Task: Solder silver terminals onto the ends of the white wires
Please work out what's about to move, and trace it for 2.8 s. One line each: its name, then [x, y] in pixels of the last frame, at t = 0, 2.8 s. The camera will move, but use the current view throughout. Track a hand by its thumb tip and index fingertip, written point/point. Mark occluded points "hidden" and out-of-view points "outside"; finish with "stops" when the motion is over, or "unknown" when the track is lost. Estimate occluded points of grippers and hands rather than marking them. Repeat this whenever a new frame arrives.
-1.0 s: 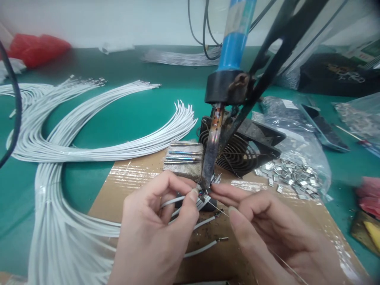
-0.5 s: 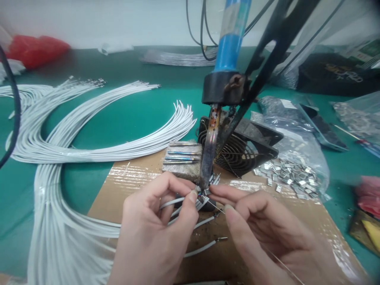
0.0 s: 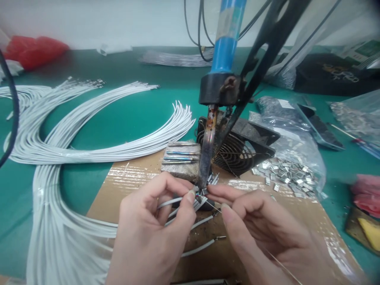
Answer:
right hand: [225, 205]/[230, 229] [217, 202]/[224, 227]

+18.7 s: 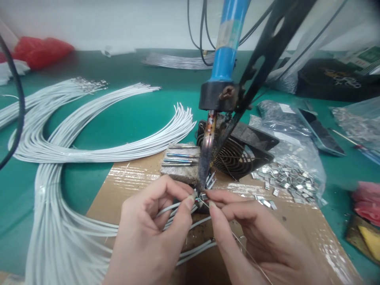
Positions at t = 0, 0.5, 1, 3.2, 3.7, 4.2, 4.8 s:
yellow cleaning sponge: [372, 241] [372, 241] [372, 241] [372, 241] hidden [229, 212] [198, 206]
thin silver solder wire: hidden [240, 247] [239, 247] outside outside outside [266, 268]
bunch of white wires with silver terminals: [172, 217] [173, 218] [172, 219] hidden outside outside hidden

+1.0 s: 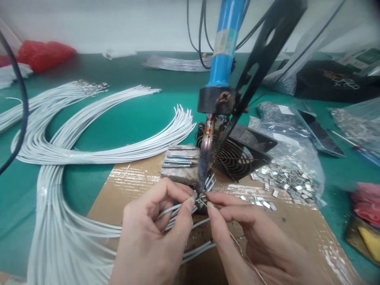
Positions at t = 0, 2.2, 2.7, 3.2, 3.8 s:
yellow cleaning sponge: [371, 243] [371, 243] outside [228, 203] [198, 207]
thin silver solder wire: [239, 247] outside outside outside [265, 267]
bunch of white wires with silver terminals: [172, 219] hidden outside outside hidden
right hand: [211, 214]/[210, 217] outside outside [238, 206]/[249, 207] [212, 210]/[212, 209]

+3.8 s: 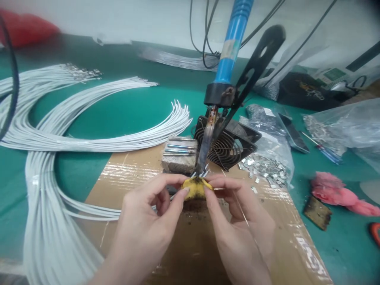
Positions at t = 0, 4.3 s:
yellow cleaning sponge: [196, 188] [336, 221]
thin silver solder wire: [248, 226] [234, 262]
left hand: [182, 188]/[186, 186] [216, 223]/[195, 238]
right hand: [207, 190]/[208, 187] [207, 232]/[201, 244]

